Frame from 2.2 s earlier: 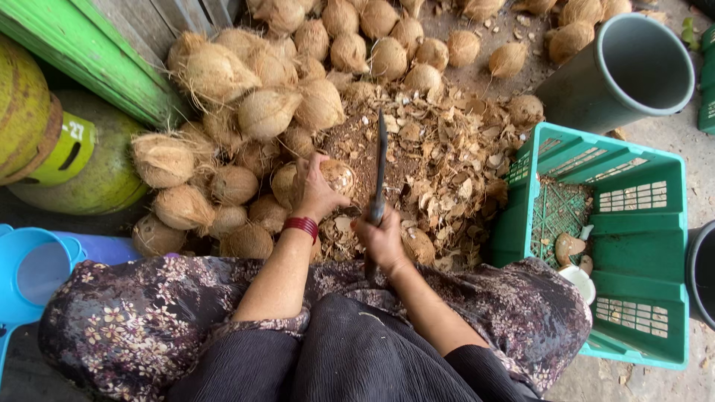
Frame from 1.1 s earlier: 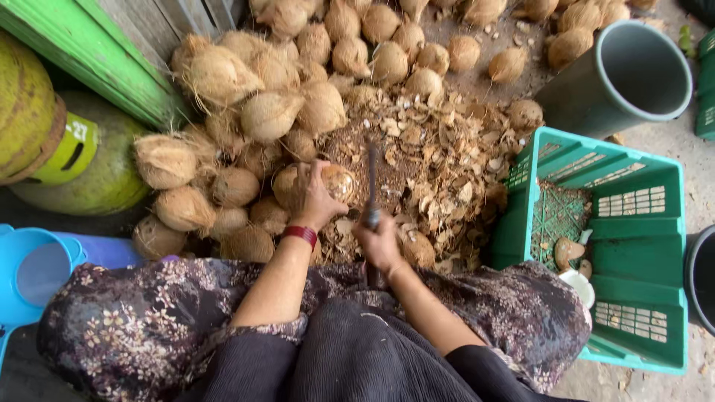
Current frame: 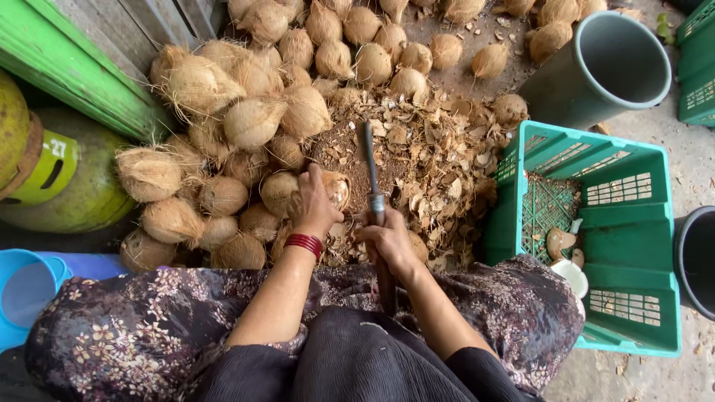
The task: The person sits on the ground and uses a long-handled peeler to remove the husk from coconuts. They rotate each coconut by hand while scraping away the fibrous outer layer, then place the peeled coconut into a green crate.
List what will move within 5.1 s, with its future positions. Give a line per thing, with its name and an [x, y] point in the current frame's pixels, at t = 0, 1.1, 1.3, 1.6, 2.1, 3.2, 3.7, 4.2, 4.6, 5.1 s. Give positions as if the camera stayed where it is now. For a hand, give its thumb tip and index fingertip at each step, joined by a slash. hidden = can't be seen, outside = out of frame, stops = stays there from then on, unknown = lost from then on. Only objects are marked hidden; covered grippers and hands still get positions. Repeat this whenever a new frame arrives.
long-handled cleaver: [377, 207] [357, 219] [372, 220] [356, 214] [358, 215] [363, 220] [364, 204] [362, 202] [362, 218] [359, 213]
left hand: [339, 213]/[317, 171] [345, 211]/[320, 172] [335, 218]/[330, 169] [333, 209]/[324, 167] [327, 207]/[326, 173] [333, 209]/[313, 163] [333, 208]/[313, 172] [330, 211]/[307, 173] [336, 198]/[308, 170] [334, 203]/[311, 167]
right hand: [365, 230]/[368, 222] [348, 244]/[354, 241] [356, 242]/[360, 236] [349, 248]/[356, 243] [350, 242]/[359, 239] [351, 241]/[356, 239] [347, 233]/[355, 234] [344, 233]/[355, 232] [351, 242]/[355, 239] [349, 242]/[355, 236]

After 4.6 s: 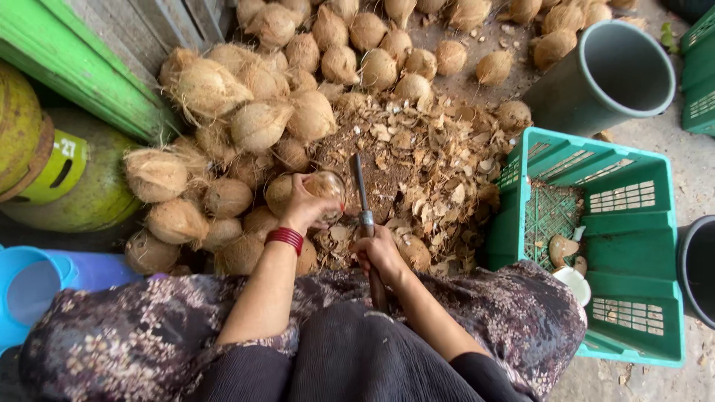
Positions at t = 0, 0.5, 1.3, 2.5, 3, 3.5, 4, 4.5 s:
long-handled cleaver: [366, 221] [364, 217] [360, 220] [354, 222] [355, 226] [373, 213] [383, 199] [372, 216]
left hand: [341, 201]/[313, 173] [339, 206]/[316, 170] [341, 203]/[322, 169] [336, 210]/[310, 178] [334, 212]/[308, 176] [331, 216]/[329, 179] [328, 213]/[330, 180] [327, 215]/[325, 175]

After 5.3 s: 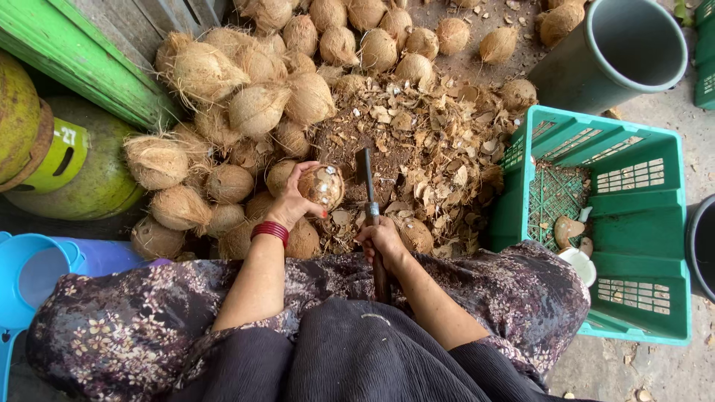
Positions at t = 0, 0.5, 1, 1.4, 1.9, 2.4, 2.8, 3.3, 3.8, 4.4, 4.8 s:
long-handled cleaver: [372, 212] [367, 215] [368, 210] [372, 207] [374, 203] [400, 205] [377, 210] [385, 218] [396, 212] [415, 211] [384, 208]
partly shelled coconut: [321, 188] [327, 184] [337, 174] [341, 172] [343, 175] [344, 176] [343, 180] [330, 186] [285, 143] [32, 229] [11, 284]
left hand: [326, 215]/[319, 164] [343, 210]/[330, 160] [356, 193]/[332, 154] [355, 170]/[345, 156] [354, 143]/[342, 158] [352, 207]/[346, 155] [358, 201]/[349, 152] [349, 210]/[326, 160] [292, 162]/[294, 135] [75, 239]/[10, 198] [52, 290]/outside
right hand: [360, 237]/[364, 233] [359, 239]/[361, 236] [357, 234]/[361, 232] [360, 233]/[363, 229] [361, 227]/[366, 225] [385, 225]/[392, 222] [377, 235]/[374, 223] [370, 233]/[379, 235] [379, 222]/[385, 224] [398, 223]/[404, 222] [370, 225]/[373, 223]

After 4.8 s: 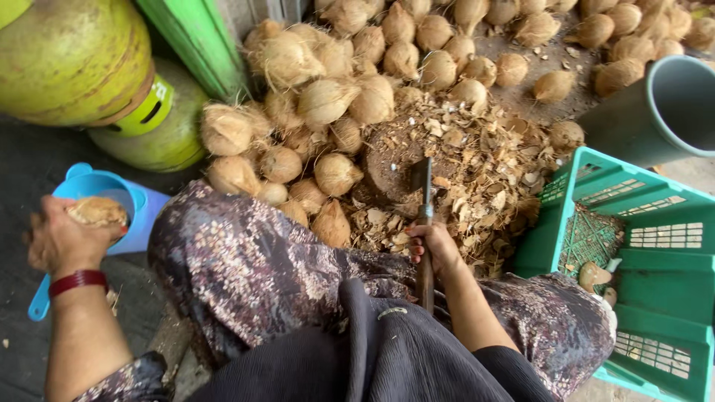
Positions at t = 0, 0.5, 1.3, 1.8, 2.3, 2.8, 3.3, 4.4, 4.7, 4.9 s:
long-handled cleaver: [427, 217] [424, 214] [478, 209] [488, 207] [462, 199] [412, 182] [415, 169] [429, 173] [427, 183] [434, 186]
partly shelled coconut: [95, 219] [116, 195] [116, 195] [116, 195] [116, 195] [116, 195] [116, 195] hidden hidden hidden
brown husked coconut: [279, 164] [279, 164] [279, 164] [279, 164] [279, 164] [279, 164] [279, 164] [304, 125] [360, 104] [392, 108]
blue-purple plastic pitcher: [140, 218] [140, 218] [140, 218] [140, 218] [172, 158] [133, 225] [157, 134] [201, 156] stops
blue strainer with handle: [98, 195] [98, 195] [98, 195] [98, 195] [125, 121] [59, 220] [103, 123] [149, 168] stops
left hand: [123, 232]/[69, 210] [155, 170]/[111, 130] [270, 11]/outside [255, 111]/[264, 100] [152, 152]/[94, 100] [168, 228]/[134, 224] [148, 165]/[127, 147] [300, 148]/[298, 118] [328, 109]/[332, 111] [380, 123]/[375, 106]
right hand: [410, 230]/[414, 229] [409, 225]/[410, 227] [460, 225]/[462, 225] [463, 221]/[467, 219] [440, 223]/[446, 220] [398, 205]/[405, 203] [402, 183]/[403, 183] [417, 189]/[420, 187] [414, 192]/[415, 192] [421, 197]/[425, 196]

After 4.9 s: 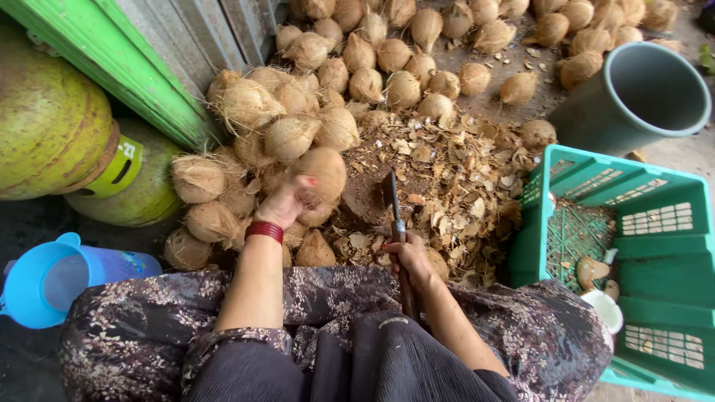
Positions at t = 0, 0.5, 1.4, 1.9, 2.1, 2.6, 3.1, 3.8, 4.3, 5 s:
long-handled cleaver: [399, 232] [391, 236] [396, 222] [384, 223] [402, 201] [413, 203] [383, 235] [403, 219] [390, 220] [387, 227]
brown husked coconut: [318, 176] [359, 193] [358, 194] [354, 188] [351, 191] [355, 190] [356, 188] [364, 187] [363, 189] [351, 193]
left hand: [319, 184]/[318, 161] [356, 210]/[354, 168] [368, 221]/[358, 173] [355, 213]/[347, 169] [356, 217]/[347, 173] [355, 217]/[351, 172] [365, 221]/[358, 177] [361, 221]/[359, 179] [360, 218]/[359, 174] [359, 216]/[351, 177]
right hand: [386, 246]/[391, 244] [375, 253]/[380, 249] [383, 242]/[389, 242] [373, 249]/[378, 245] [371, 236]/[386, 243] [379, 238]/[386, 240] [368, 255]/[379, 250] [389, 245]/[395, 242] [382, 245]/[386, 244] [377, 249]/[381, 245]

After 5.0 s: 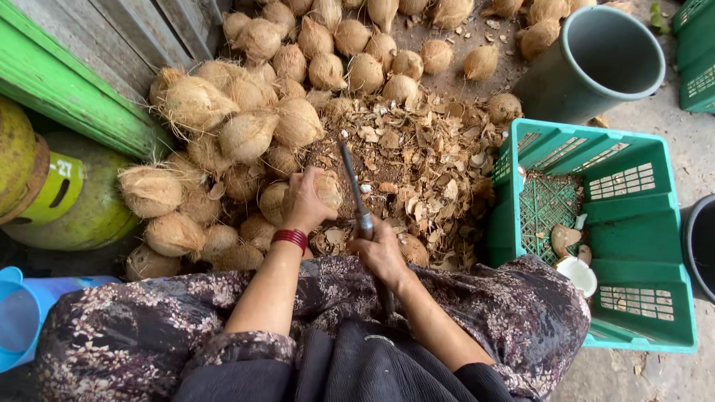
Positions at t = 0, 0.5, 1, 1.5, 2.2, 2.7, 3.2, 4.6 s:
long-handled cleaver: [364, 221] [358, 219] [360, 231] [361, 215] [357, 225] [346, 219] [358, 222] [352, 226]
right hand: [355, 244]/[359, 240] [352, 243]/[356, 240] [351, 252]/[355, 251] [352, 236]/[354, 234] [345, 246]/[351, 241] [336, 247]/[342, 243] [350, 245]/[351, 236] [340, 247]/[345, 241]

